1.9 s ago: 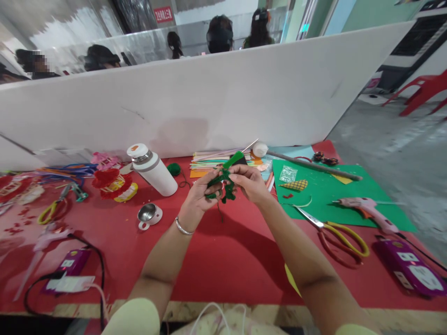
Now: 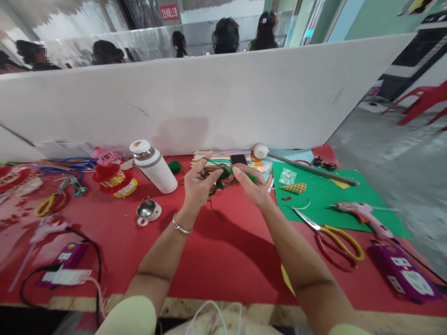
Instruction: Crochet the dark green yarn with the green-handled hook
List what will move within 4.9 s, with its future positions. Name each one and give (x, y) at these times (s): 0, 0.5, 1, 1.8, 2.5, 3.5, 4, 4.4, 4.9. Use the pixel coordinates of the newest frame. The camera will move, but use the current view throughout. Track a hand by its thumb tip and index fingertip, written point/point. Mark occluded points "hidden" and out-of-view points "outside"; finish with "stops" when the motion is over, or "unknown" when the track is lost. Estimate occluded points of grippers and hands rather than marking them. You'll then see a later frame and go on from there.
green-handled crochet hook: (251, 178) (247, 182) (249, 181) (248, 175) (244, 178) (240, 185) (253, 180) (254, 186) (240, 194)
dark green crochet piece: (221, 177) (217, 179) (219, 179) (220, 186) (215, 183) (223, 195) (227, 197) (226, 188) (217, 179)
left hand: (223, 172)/(215, 157) (226, 177)/(213, 154) (225, 175)/(214, 157) (225, 179)/(221, 158) (222, 178)/(222, 161) (226, 195)/(232, 174) (226, 198)/(234, 181) (225, 189)/(227, 172) (222, 177)/(219, 162)
right hand: (234, 170)/(229, 181) (229, 171)/(225, 185) (231, 170)/(226, 184) (242, 166)/(234, 180) (239, 168)/(230, 178) (236, 178)/(236, 190) (237, 184)/(235, 193) (233, 183)/(237, 195) (224, 185)/(221, 184)

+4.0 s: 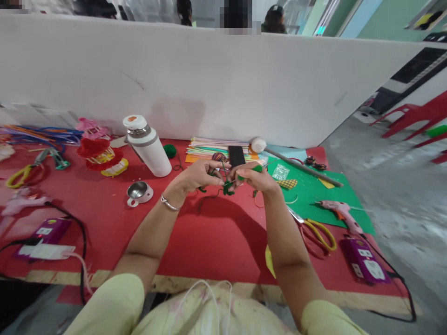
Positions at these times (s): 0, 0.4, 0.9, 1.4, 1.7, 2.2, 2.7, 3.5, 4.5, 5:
green-handled crochet hook: (253, 169) (254, 175) (239, 181) (241, 180) (255, 172) (247, 152) (264, 147) (285, 150) (254, 151) (246, 160)
dark green crochet piece: (225, 184) (224, 175) (217, 165) (216, 171) (217, 183) (220, 165) (233, 158) (241, 163) (222, 164) (213, 164)
left hand: (224, 185)/(233, 169) (224, 176)/(227, 160) (224, 163)/(220, 148) (217, 172)/(219, 163) (218, 178)/(223, 167) (225, 152)/(223, 141) (236, 149)/(233, 139) (249, 147)/(244, 138) (227, 156)/(221, 144) (221, 159)/(215, 147)
right hand: (236, 172)/(233, 181) (234, 170)/(236, 182) (224, 172)/(221, 170) (226, 176)/(220, 179) (236, 170)/(229, 180) (240, 140)/(228, 151) (253, 135)/(244, 153) (271, 139)/(261, 158) (243, 141)/(230, 152) (227, 155)/(222, 164)

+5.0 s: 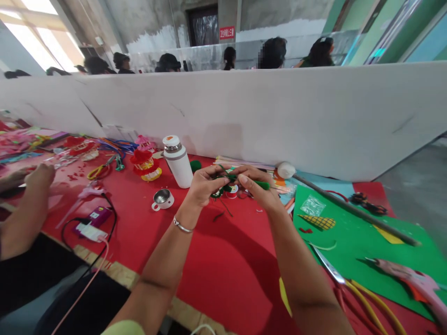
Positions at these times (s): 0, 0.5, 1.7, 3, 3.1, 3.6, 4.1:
green-handled crochet hook: (258, 184) (248, 190) (251, 184) (246, 184) (244, 185) (247, 188) (247, 182)
dark green crochet piece: (226, 183) (221, 188) (221, 183) (217, 188) (215, 190) (206, 195) (215, 188)
left hand: (233, 180)/(230, 167) (224, 174)/(224, 165) (224, 172)/(223, 165) (218, 179)/(221, 175) (217, 178)/(219, 175) (211, 180)/(215, 177) (218, 176)/(222, 169)
right hand: (238, 176)/(234, 185) (232, 177)/(227, 180) (236, 171)/(228, 179) (229, 186)/(223, 183) (228, 187)/(222, 182) (230, 191)/(224, 186) (231, 177)/(223, 183)

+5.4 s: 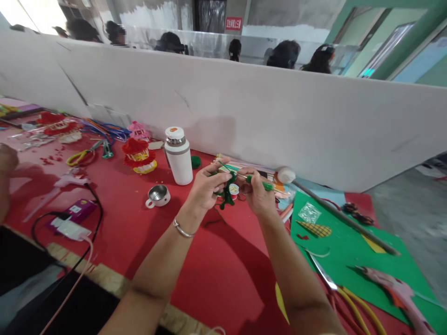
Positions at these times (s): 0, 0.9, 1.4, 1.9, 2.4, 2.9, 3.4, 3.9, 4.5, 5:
green-handled crochet hook: (260, 183) (259, 195) (260, 195) (259, 190) (255, 197) (259, 195) (266, 197) (270, 194) (267, 189) (259, 177)
dark green crochet piece: (228, 191) (222, 193) (223, 185) (222, 183) (227, 192) (221, 196) (219, 198) (222, 196) (229, 190) (230, 186)
left hand: (234, 176)/(232, 161) (226, 180)/(232, 164) (234, 173)/(228, 154) (235, 178)/(229, 156) (234, 178)/(234, 161) (227, 181)/(233, 163) (226, 189)/(238, 175) (233, 192)/(241, 180) (240, 175)/(238, 173) (236, 167)/(229, 177)
right hand: (253, 174)/(240, 179) (238, 193)/(235, 183) (244, 179)/(234, 179) (244, 178)/(234, 181) (239, 196)/(233, 184) (240, 197)/(236, 183) (246, 205)/(239, 191) (254, 196)/(243, 198) (251, 175)/(242, 183) (238, 183)/(236, 172)

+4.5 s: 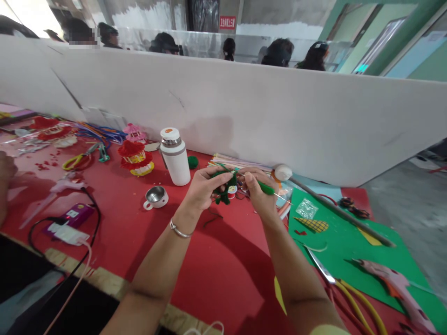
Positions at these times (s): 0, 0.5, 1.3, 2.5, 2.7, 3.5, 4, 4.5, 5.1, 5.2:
green-handled crochet hook: (262, 186) (254, 175) (252, 177) (254, 178) (254, 177) (269, 189) (250, 202) (268, 195) (261, 197) (258, 199)
dark green crochet piece: (225, 189) (226, 185) (229, 188) (231, 189) (230, 191) (231, 191) (222, 187) (228, 198) (222, 185) (223, 185)
left hand: (235, 173)/(233, 171) (231, 166)/(224, 176) (233, 170)/(224, 178) (234, 179)/(231, 167) (235, 183)/(232, 167) (231, 186)/(235, 175) (230, 179)/(231, 168) (229, 189)/(230, 182) (232, 176)/(229, 167) (234, 176)/(229, 167)
right hand: (246, 173)/(237, 181) (233, 181)/(231, 170) (242, 167)/(240, 179) (256, 167)/(246, 179) (256, 167)/(246, 181) (249, 182)/(243, 193) (232, 190)/(228, 184) (246, 189)/(237, 199) (244, 179)/(233, 188) (242, 180)/(233, 189)

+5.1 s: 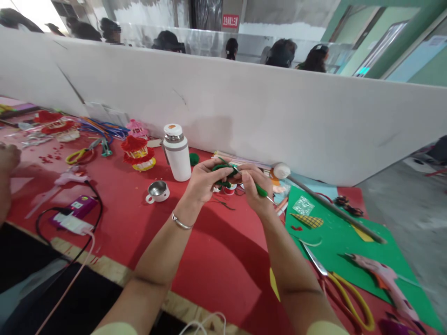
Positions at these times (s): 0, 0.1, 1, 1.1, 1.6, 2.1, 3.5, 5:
dark green crochet piece: (223, 179) (224, 179) (223, 179) (223, 181) (214, 190) (226, 187) (231, 189) (227, 178)
left hand: (233, 170)/(230, 162) (234, 170)/(230, 162) (228, 170)/(228, 163) (227, 171)/(227, 163) (220, 176)/(226, 169) (232, 174)/(232, 164) (230, 181)/(233, 172) (234, 169)/(228, 154)
right hand: (244, 173)/(233, 181) (242, 174)/(233, 183) (244, 181)/(231, 179) (243, 183)/(231, 179) (241, 185)/(233, 186) unknown

